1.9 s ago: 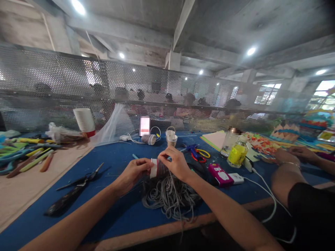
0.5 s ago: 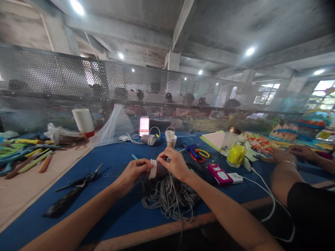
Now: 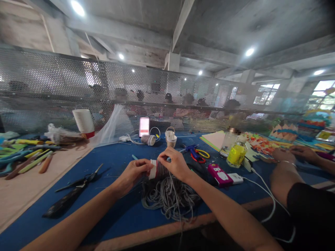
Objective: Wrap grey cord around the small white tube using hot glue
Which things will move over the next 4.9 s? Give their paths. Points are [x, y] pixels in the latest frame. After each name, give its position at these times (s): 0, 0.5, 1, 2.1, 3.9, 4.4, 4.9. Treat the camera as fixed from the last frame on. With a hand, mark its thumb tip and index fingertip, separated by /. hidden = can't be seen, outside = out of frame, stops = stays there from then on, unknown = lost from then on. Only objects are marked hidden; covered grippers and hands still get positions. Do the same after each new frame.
small white tube wrapped in grey cord: [157, 169] [157, 169] [157, 170] [158, 166] [156, 163] [155, 161] [152, 158]
blue hot glue gun: [192, 151] [192, 151] [192, 151] [192, 151] [196, 134] [178, 140] [168, 152]
left hand: [154, 165]/[153, 169] [154, 166]/[153, 169] [154, 166]/[153, 169] [151, 162]/[152, 165] [148, 162]/[150, 163] [148, 160]/[149, 161] [146, 158]/[148, 157]
right hand: [160, 158]/[160, 159] [160, 159]/[160, 160] [159, 160]/[159, 161] [173, 146]/[171, 146] [197, 137]/[194, 140] [178, 144]/[178, 148] [164, 158]/[164, 157]

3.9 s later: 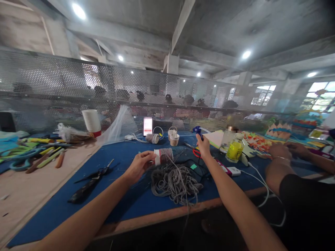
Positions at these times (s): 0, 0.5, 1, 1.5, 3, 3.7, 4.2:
small white tube wrapped in grey cord: [163, 156] [162, 155] [159, 152] [157, 151] stops
blue hot glue gun: [198, 132] [182, 136] [174, 146] [171, 151] [171, 152] stops
left hand: [157, 155]/[157, 156] [156, 154]/[156, 155] [154, 152]/[155, 152] stops
right hand: [198, 134]/[196, 137] [182, 140]/[181, 144] [170, 153]/[170, 153] [169, 157]/[172, 157] [169, 158]/[175, 158] stops

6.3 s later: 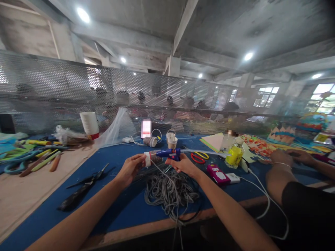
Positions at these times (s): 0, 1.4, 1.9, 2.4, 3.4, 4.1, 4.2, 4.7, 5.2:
blue hot glue gun: [170, 154] [194, 147] [192, 151] stops
left hand: [147, 157]/[148, 156] [145, 156]/[146, 156] [146, 157]/[147, 157] [145, 155]/[146, 155] [150, 158]/[151, 160] [151, 160]/[153, 161] stops
right hand: [167, 161]/[168, 163] [194, 152]/[198, 146] [193, 154]/[196, 150] [153, 167]/[155, 164] [154, 156]/[155, 156] [156, 155]/[157, 155] stops

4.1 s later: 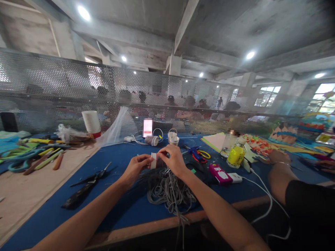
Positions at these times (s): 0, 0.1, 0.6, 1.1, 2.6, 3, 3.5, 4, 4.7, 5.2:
right hand: [159, 154]/[160, 154] [159, 154]/[160, 154] [159, 154]/[160, 154] [159, 154]/[161, 154] [160, 155]/[161, 155] [160, 155]/[161, 155] [160, 154]/[162, 155] [160, 154]/[161, 155] [160, 153]/[161, 154] [167, 147]/[166, 149]

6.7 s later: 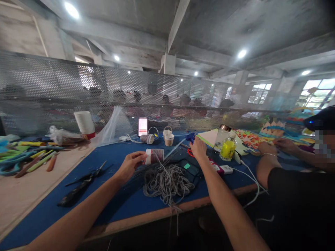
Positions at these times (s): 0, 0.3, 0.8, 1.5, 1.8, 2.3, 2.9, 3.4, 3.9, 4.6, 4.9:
blue hot glue gun: [191, 138] [195, 133] [171, 142] [166, 149] stops
right hand: [192, 142]/[195, 139] [194, 137]/[197, 134] [168, 147]/[167, 148] [164, 157]/[166, 156] stops

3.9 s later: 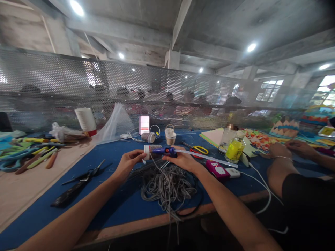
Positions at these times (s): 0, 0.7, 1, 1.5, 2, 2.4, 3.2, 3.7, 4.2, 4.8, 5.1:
blue hot glue gun: [166, 151] [166, 151] [166, 151] [167, 150] [168, 149] [172, 144] [198, 135] [192, 143] [191, 147] stops
right hand: [164, 158]/[169, 157] [164, 158]/[169, 157] [164, 158]/[168, 156] [164, 157]/[168, 156] [165, 156]/[165, 153] [168, 149]/[169, 151] [197, 141]/[201, 137] [194, 149]/[196, 145] [193, 152]/[196, 148] [159, 157]/[157, 159] [153, 160]/[154, 158]

